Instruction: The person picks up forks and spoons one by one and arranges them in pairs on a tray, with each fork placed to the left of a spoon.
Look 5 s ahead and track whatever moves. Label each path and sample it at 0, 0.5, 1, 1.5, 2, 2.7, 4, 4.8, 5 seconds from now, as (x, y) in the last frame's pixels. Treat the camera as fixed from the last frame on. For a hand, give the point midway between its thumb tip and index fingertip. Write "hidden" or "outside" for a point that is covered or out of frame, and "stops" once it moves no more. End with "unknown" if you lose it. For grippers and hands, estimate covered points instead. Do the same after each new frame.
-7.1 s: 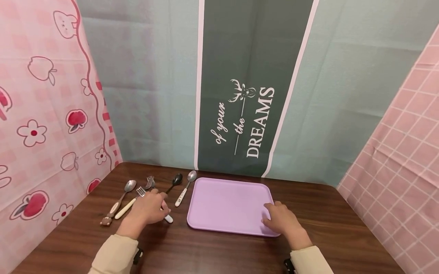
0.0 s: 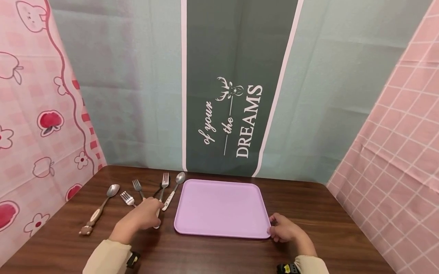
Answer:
cream-handled fork: (161, 196) (170, 197) (179, 196) (183, 197) (186, 199) (187, 200) (187, 200) (187, 201) (186, 204)
left hand: (162, 221) (170, 218) (179, 217) (185, 220) (188, 223) (188, 225) (191, 220) stops

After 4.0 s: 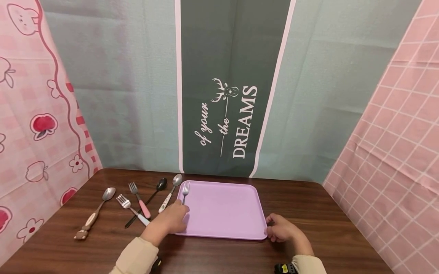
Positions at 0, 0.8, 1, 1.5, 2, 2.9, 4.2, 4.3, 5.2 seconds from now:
left hand: (188, 222) (189, 223) (187, 222) (179, 218) (172, 214) (166, 215) (168, 215) (168, 215) (170, 211)

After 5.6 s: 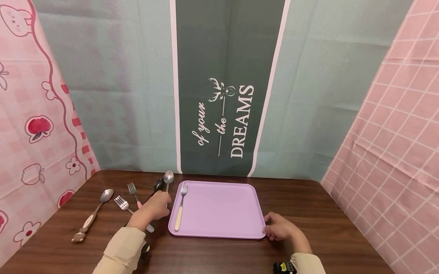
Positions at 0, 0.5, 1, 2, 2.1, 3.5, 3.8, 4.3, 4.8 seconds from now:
spoon with white patterned handle: (167, 190) (170, 190) (178, 193) (189, 198) (189, 198) (191, 201) stops
left hand: (170, 211) (171, 213) (179, 216) (189, 222) (190, 222) (192, 225) (193, 225) (199, 222) (199, 222)

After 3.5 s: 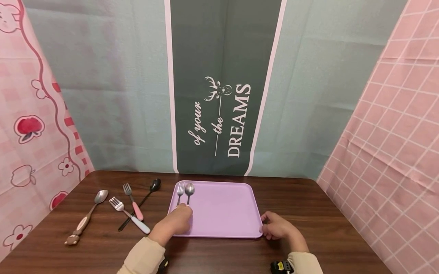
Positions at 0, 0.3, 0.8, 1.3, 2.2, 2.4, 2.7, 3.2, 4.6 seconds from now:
left hand: (189, 225) (190, 225) (196, 222) (196, 222) (189, 220) (186, 218) (180, 218) (166, 214) unknown

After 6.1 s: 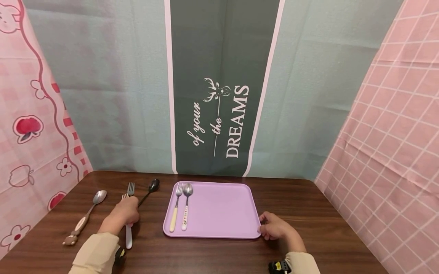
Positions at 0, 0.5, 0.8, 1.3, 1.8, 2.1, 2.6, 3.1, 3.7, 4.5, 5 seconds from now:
pink-handled fork: (130, 195) (131, 195) (132, 193) (136, 194) (142, 195) (144, 195) (150, 194) (157, 194) (167, 194) (172, 193) (175, 193)
left hand: (134, 218) (135, 218) (135, 218) (140, 218) (145, 219) (146, 220) (152, 219) (161, 218) (170, 217) (175, 219) (178, 218)

